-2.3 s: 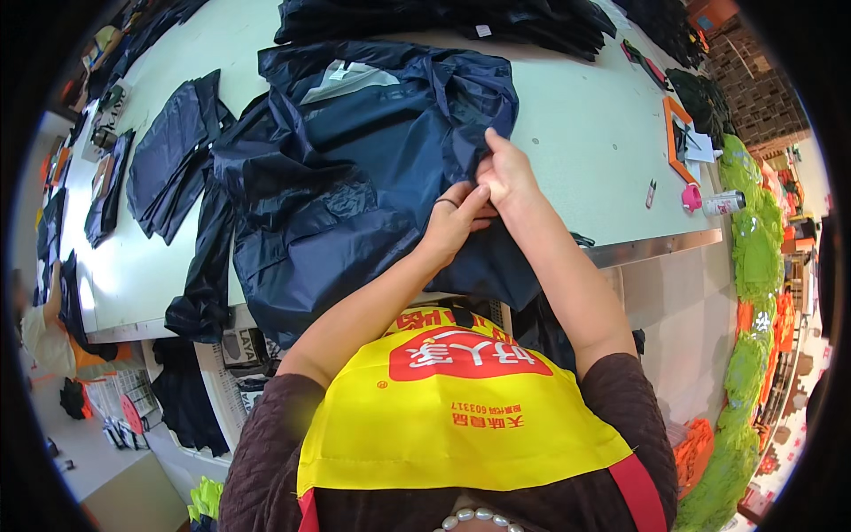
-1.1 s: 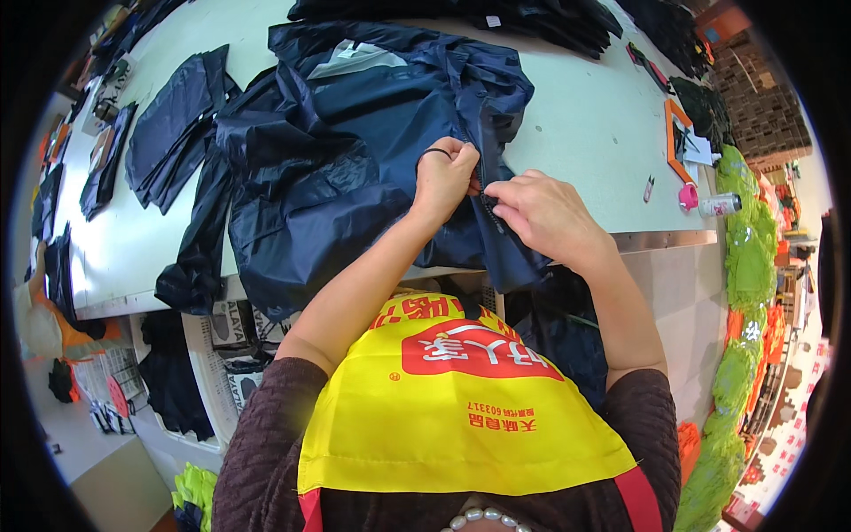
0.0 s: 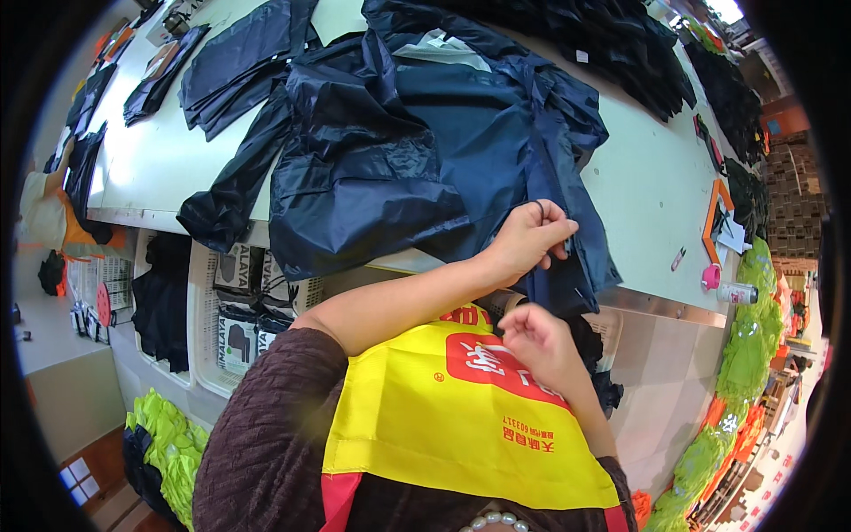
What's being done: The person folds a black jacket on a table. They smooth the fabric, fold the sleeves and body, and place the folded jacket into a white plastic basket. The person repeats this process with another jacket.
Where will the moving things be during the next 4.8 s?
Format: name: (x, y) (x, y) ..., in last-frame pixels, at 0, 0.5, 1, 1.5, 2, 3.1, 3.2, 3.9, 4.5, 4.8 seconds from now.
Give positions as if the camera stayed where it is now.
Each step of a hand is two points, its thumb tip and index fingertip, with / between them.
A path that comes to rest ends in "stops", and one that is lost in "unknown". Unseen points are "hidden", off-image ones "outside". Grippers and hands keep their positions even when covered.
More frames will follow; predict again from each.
dark navy jacket: (425, 146) (414, 143) (412, 148) (410, 157) (424, 150) (440, 146) (440, 147) (436, 140) (450, 136) (439, 142)
left hand: (575, 227)/(565, 231) (539, 252)/(528, 256) (382, 218)/(391, 230) (356, 270)/(365, 262) (397, 239)/(414, 237) (465, 202)/(470, 201) (466, 203)/(471, 202) (454, 206)/(462, 210) (446, 252)/(445, 252) (400, 240)/(403, 248)
right hand: (502, 344)/(503, 327) (545, 268)/(541, 272) (619, 148)/(610, 170) (456, 190)/(458, 194) (451, 201)/(465, 191) (488, 219)/(507, 202) (487, 220)/(508, 203) (490, 271)/(483, 263) (470, 179)/(472, 177) (552, 96)/(562, 79)

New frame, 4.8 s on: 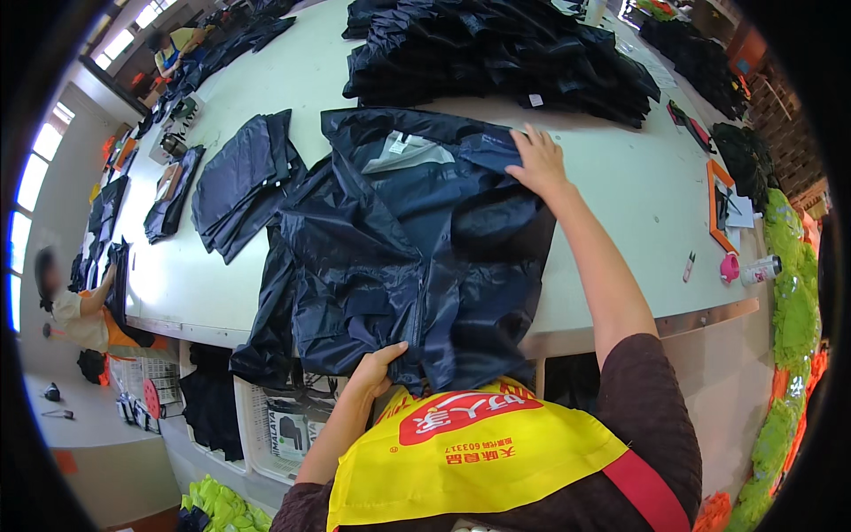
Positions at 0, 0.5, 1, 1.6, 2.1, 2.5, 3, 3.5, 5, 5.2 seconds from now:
dark navy jacket: (419, 246) (379, 275) (399, 264) (408, 267) (376, 279) (369, 270) (402, 267) (421, 258) (417, 258) (420, 266)
left hand: (405, 340)/(412, 344) (304, 281)/(293, 279) (237, 320)/(236, 314) (281, 284)/(287, 283) (283, 307)/(292, 281) (277, 317)/(292, 282) (271, 323)/(273, 289) (291, 274)/(272, 259) (454, 230)/(444, 225) (462, 228)/(441, 222)
right hand: (512, 164)/(516, 142) (491, 298)/(517, 297) (574, 153)/(573, 139) (500, 233)/(496, 219) (443, 291)/(448, 288) (315, 309)/(321, 304) (470, 216)/(477, 217) (519, 184)/(523, 181) (535, 198)/(537, 197) (539, 197)/(541, 193)

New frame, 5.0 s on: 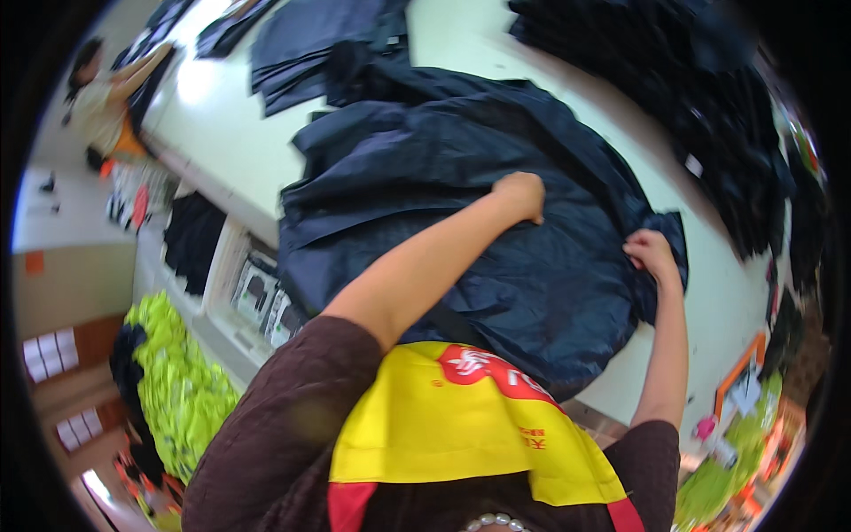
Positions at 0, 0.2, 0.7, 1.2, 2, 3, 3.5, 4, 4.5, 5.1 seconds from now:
dark navy jacket: (479, 219) (475, 225) (451, 221) (430, 204) (415, 198) (435, 197) (484, 197) (489, 218) (424, 206) (193, 347)
left hand: (535, 221)/(527, 206) (544, 224)/(525, 198) (413, 164)/(402, 149) (290, 94)/(290, 92) (293, 217)/(292, 210) (298, 199)/(291, 201) (293, 190)/(286, 189) (476, 281)/(483, 261) (409, 250)/(406, 232) (74, 335)/(62, 295)
right hand: (626, 247)/(628, 246) (629, 246)/(633, 244) (502, 233)/(505, 204) (413, 213)/(409, 205) (420, 190)/(422, 185) (419, 201)/(425, 196) (402, 191)/(419, 176) (650, 299)/(637, 291) (530, 280)/(552, 246) (416, 244)/(409, 215)

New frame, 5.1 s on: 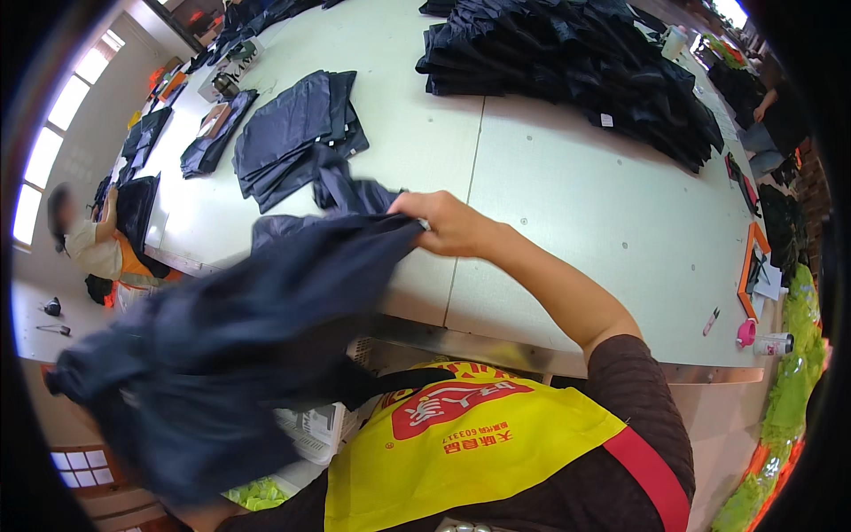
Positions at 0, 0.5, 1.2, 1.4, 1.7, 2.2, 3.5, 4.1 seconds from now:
dark navy jacket: (246, 339) (446, 162) (524, 229) (518, 218) (479, 232) (507, 222) (502, 230) (490, 221)
right hand: (409, 234)/(399, 213) (633, 286)/(626, 236) (635, 321)/(640, 307) (659, 350)/(660, 326) (622, 307)/(636, 291) (674, 241)/(678, 239) (652, 410)/(644, 400) (550, 329)/(562, 295)

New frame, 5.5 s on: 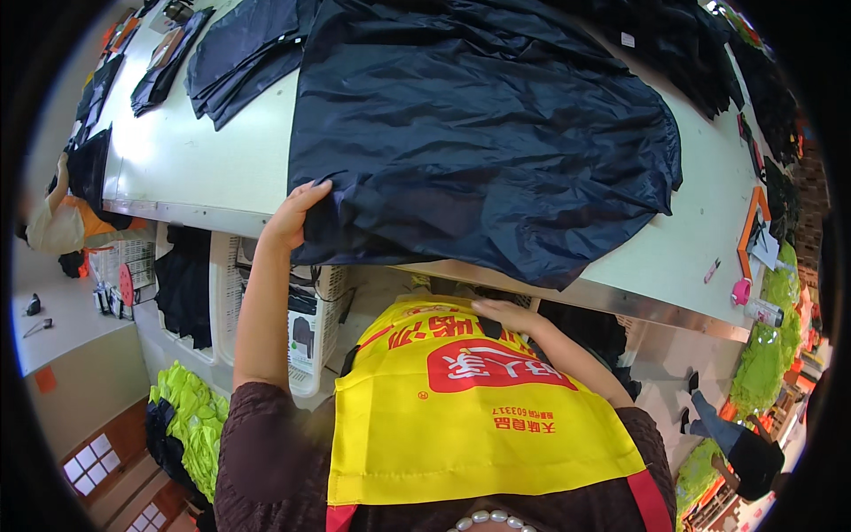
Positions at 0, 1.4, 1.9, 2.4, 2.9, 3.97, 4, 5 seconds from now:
dark navy jacket: (472, 146) (464, 136) (470, 144) (494, 171) (482, 172) (485, 131) (487, 125) (525, 84)
left hand: (324, 179)/(332, 185) (302, 230)/(289, 223) (299, 256)/(308, 238) (312, 185)/(302, 160) (403, 226)/(390, 185) (312, 42)/(296, 51) (321, 39)/(302, 43) outside
right hand: (475, 313)/(475, 313) (588, 231)/(601, 197) (593, 241)/(575, 221) (597, 249)/(607, 250) (540, 274)/(558, 238) (637, 89)/(644, 99) (635, 93)/(645, 103) (662, 139)/(664, 130)

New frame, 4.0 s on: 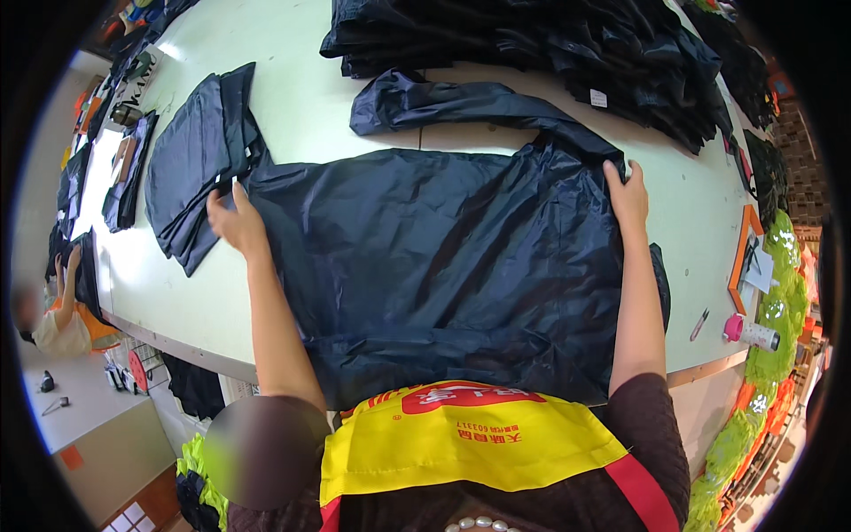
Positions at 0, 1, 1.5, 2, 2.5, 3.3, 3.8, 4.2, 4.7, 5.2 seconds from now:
dark navy jacket: (445, 259) (472, 257) (447, 285) (432, 281) (445, 268) (437, 278) (434, 279) (440, 274) (463, 283) (461, 280)
left hand: (255, 178)/(239, 181) (162, 76)/(179, 72) (257, 276)/(270, 270) (240, 235)/(255, 245) (285, 271)/(279, 267) (262, 260)/(260, 242) (259, 206)/(280, 191) (258, 194)/(260, 178) (240, 210)/(252, 207) (283, 217)/(262, 201)
right hand: (612, 162)/(624, 166) (644, 217)/(646, 209) (552, 193)/(553, 166) (524, 175)/(541, 150) (539, 217)/(574, 194) (540, 217)/(575, 193) (541, 215)/(575, 192) (540, 219)/(576, 196) (535, 217)/(572, 194) (612, 260)/(636, 243)

